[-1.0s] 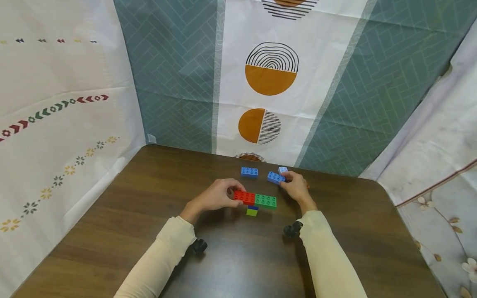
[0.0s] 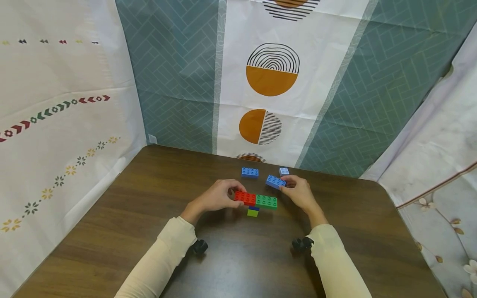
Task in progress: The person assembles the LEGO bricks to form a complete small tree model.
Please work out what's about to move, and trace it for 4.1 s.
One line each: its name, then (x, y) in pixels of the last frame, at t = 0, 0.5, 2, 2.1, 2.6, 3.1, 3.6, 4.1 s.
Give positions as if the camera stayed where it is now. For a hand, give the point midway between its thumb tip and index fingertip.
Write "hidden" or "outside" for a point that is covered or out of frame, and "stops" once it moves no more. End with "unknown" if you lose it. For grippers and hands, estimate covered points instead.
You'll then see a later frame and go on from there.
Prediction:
blue 2x4 LEGO brick: (276, 182) (270, 185) (252, 195) stops
right hand: (278, 183) (274, 187) (255, 197) stops

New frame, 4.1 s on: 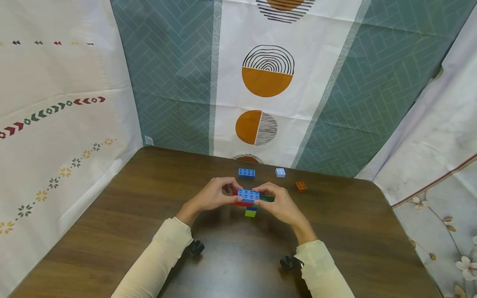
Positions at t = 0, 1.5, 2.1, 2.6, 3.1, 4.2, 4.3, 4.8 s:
right hand: (251, 197) (256, 195) (279, 186) (295, 183) (303, 184) (300, 188) stops

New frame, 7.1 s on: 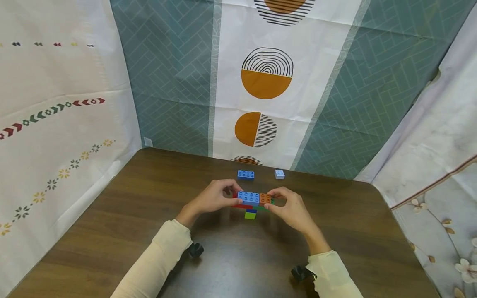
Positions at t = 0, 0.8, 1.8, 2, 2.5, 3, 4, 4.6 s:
left hand: (239, 199) (240, 199) (241, 199) (240, 199) (243, 195) (238, 181) (240, 174) (239, 171)

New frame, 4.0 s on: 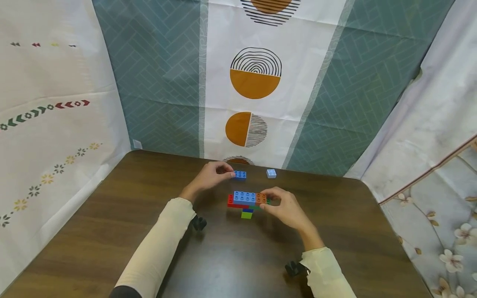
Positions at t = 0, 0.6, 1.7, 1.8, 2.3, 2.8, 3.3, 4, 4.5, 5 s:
blue 2x4 LEGO brick: (238, 175) (238, 175) (238, 175) (238, 175) (238, 172) (246, 177) (250, 190) stops
left hand: (231, 174) (230, 171) (230, 175) (230, 175) (229, 174) (235, 178) (239, 190) stops

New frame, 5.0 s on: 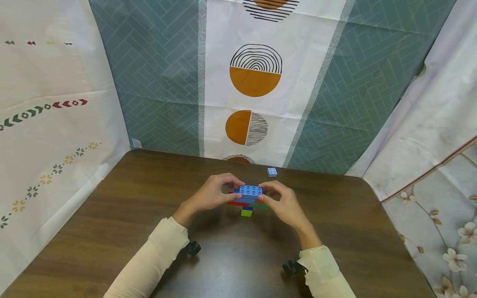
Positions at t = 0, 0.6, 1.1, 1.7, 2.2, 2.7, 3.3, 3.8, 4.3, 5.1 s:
right hand: (256, 193) (257, 193) (257, 194) (256, 195) (257, 195) (257, 195) (266, 182) (272, 173) (276, 169) (272, 168)

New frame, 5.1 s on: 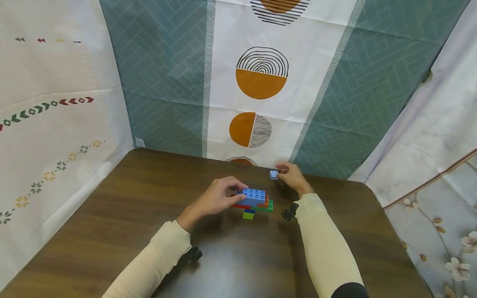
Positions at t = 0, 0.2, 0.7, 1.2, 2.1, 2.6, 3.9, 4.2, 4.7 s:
pale blue 2x2 LEGO brick: (274, 175) (274, 174) (274, 174) (274, 176) (271, 171) (267, 174) (254, 191) stops
right hand: (275, 171) (275, 172) (276, 174) (276, 176) (273, 173) (270, 176) (257, 193) stops

